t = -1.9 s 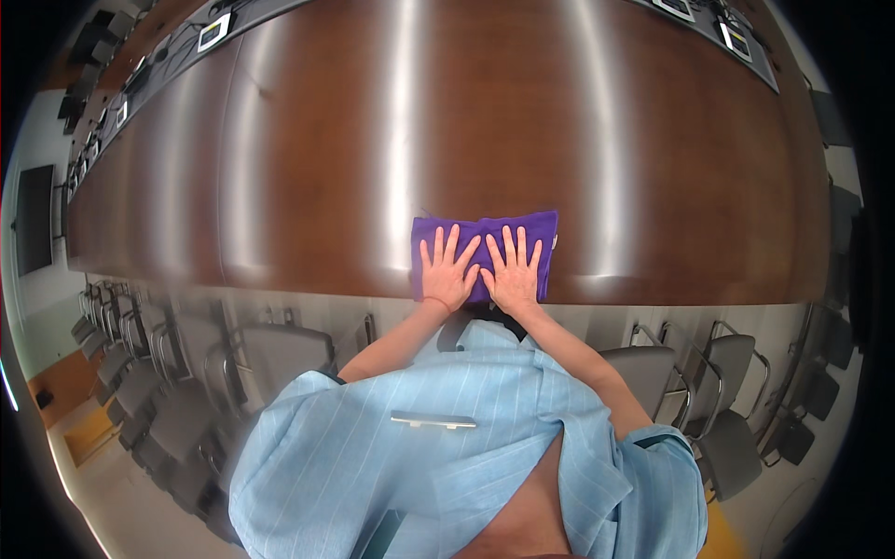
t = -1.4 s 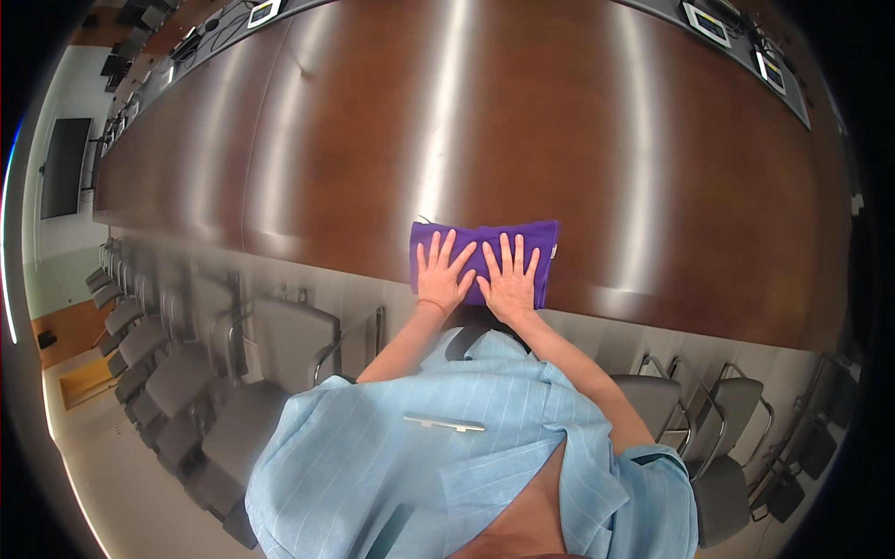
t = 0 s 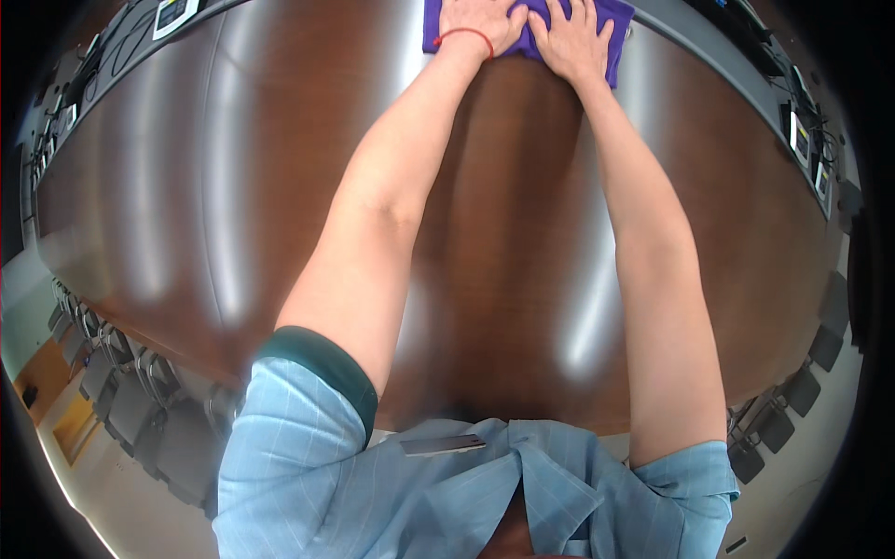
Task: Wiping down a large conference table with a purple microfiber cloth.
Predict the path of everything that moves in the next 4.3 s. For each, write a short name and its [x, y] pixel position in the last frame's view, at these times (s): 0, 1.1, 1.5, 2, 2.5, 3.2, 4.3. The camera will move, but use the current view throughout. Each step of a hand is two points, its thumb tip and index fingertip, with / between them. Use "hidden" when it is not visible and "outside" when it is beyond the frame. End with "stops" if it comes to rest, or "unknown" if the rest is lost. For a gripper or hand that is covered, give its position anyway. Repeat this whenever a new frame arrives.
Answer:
purple microfiber cloth: [526, 21] [472, 366] [472, 369] [506, 275] [540, 81] [535, 71] [432, 366]
left hand: [521, 11]/outside [464, 367]/[469, 348] [464, 371]/[467, 352] [498, 274]/[505, 242] [536, 78]/[540, 44] [531, 68]/[532, 33] [425, 372]/[418, 352]

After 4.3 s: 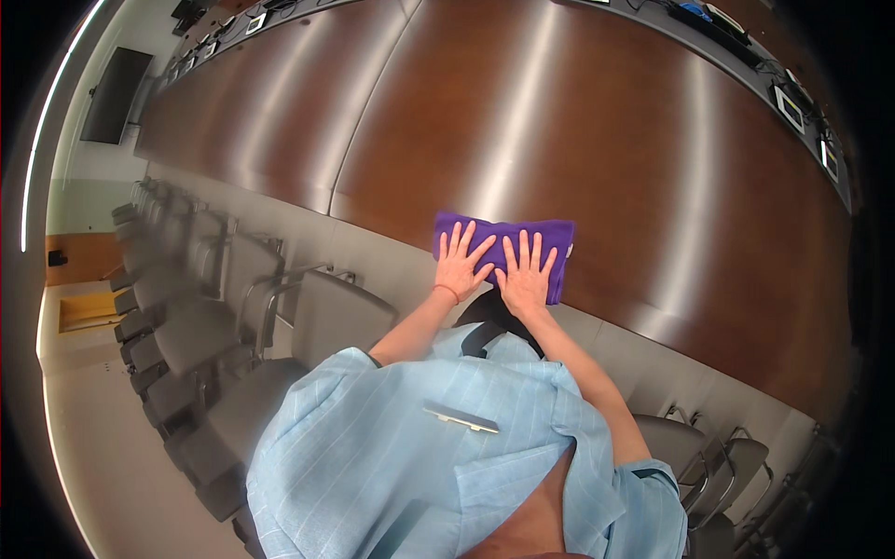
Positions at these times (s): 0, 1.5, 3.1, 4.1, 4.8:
purple microfiber cloth: [501, 256] [500, 26] [400, 229] [427, 84] [453, 26]
left hand: [491, 267]/[493, 237] [495, 22]/[498, 8] [392, 241]/[394, 215] [423, 83]/[429, 64] [448, 22]/[451, 9]
right hand: [497, 271]/[507, 238] [499, 24]/[510, 9] [398, 246]/[407, 216] [426, 86]/[438, 65] [454, 24]/[466, 8]

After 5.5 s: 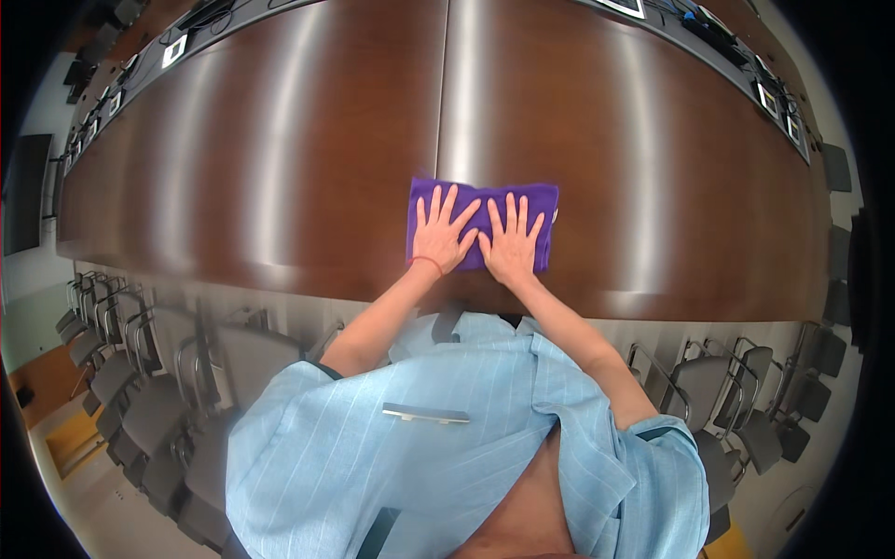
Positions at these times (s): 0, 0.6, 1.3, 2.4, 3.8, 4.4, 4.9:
purple microfiber cloth: [482, 226] [476, 279] [492, 139] [502, 62] [495, 255] [487, 246] [523, 249]
left hand: [475, 231]/[477, 200] [468, 291]/[470, 263] [485, 142]/[491, 116] [499, 62]/[498, 39] [473, 258]/[472, 229] [465, 247]/[470, 217] [513, 233]/[540, 219]
right hand: [481, 235]/[492, 201] [475, 293]/[483, 259] [490, 145]/[500, 111] [504, 64]/[511, 40] [489, 270]/[498, 238] [477, 267]/[493, 235] [507, 253]/[543, 244]

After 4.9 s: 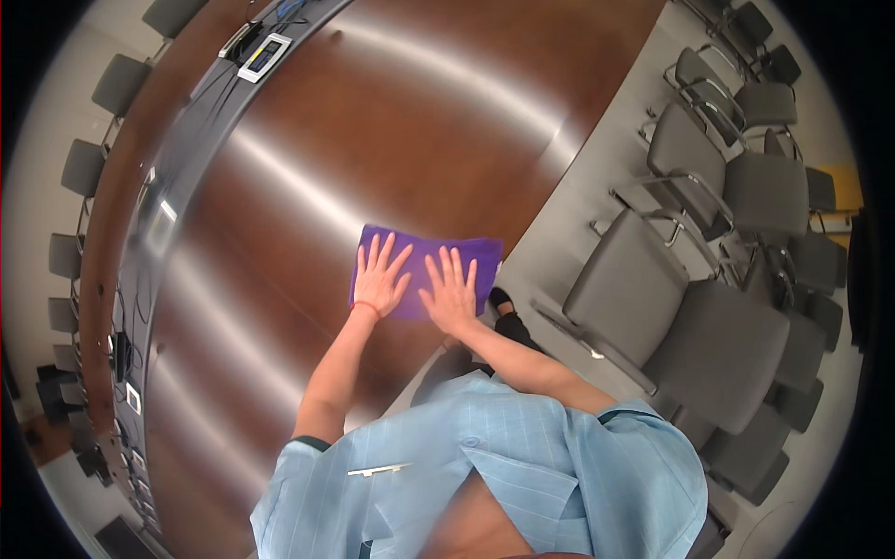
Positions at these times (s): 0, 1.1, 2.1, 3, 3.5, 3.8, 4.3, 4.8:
purple microfiber cloth: [425, 275] hidden [581, 37] [610, 1] outside outside outside outside

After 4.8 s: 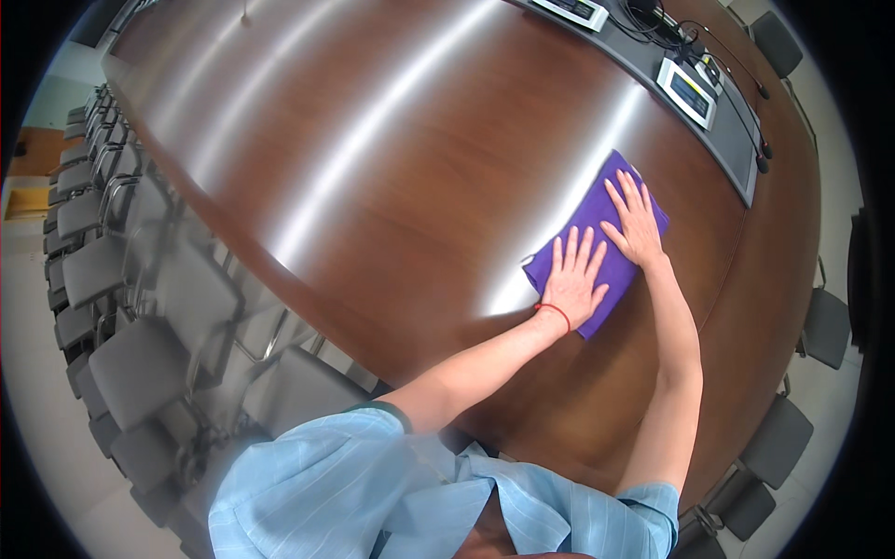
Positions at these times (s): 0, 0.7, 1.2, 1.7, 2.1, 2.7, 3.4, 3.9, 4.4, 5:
purple microfiber cloth: [597, 245] [447, 145] [392, 118] [314, 79] [309, 76] [297, 73] [287, 50] [301, 35] [350, 2] [397, 13]
right hand: [602, 223]/[609, 181] [450, 127]/[444, 88] [399, 103]/[398, 68] [319, 67]/[316, 39] [313, 68]/[314, 40] [300, 65]/[310, 38] [287, 46]/[317, 29] [289, 45]/[298, 26] [323, 2]/outside [366, 5]/outside

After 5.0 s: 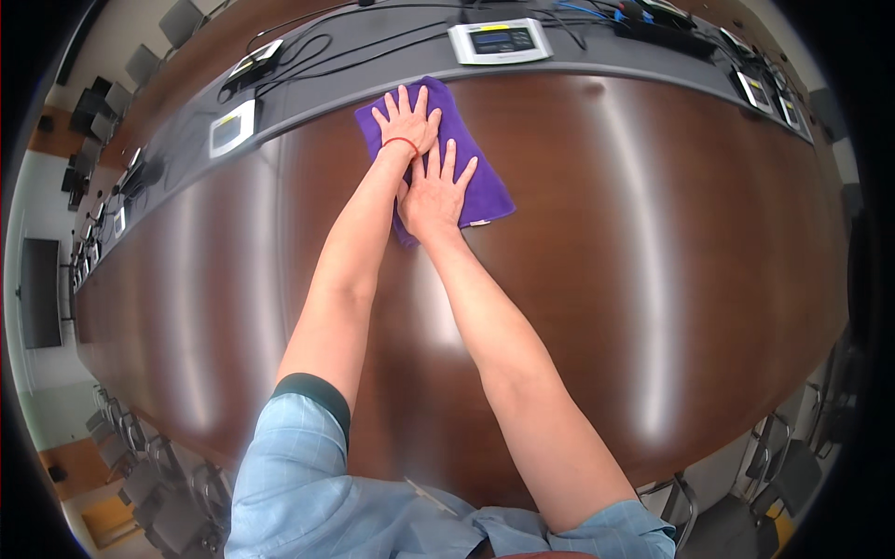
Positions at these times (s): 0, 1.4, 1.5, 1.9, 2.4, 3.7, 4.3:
purple microfiber cloth: [432, 161] [642, 143] [664, 142] [705, 155] [706, 151] [808, 209] [807, 277]
left hand: [439, 112]/[421, 88] [636, 103]/[618, 77] [650, 103]/[634, 77] [703, 117]/[689, 92] [698, 113]/[684, 89] [810, 192]/[808, 175] [814, 284]/[807, 260]
right hand: [398, 178]/[419, 143] [641, 152]/[647, 126] [664, 152]/[669, 127] [707, 157]/[713, 137] [714, 160]/[715, 138] [808, 212]/[809, 204] [804, 286]/[806, 272]

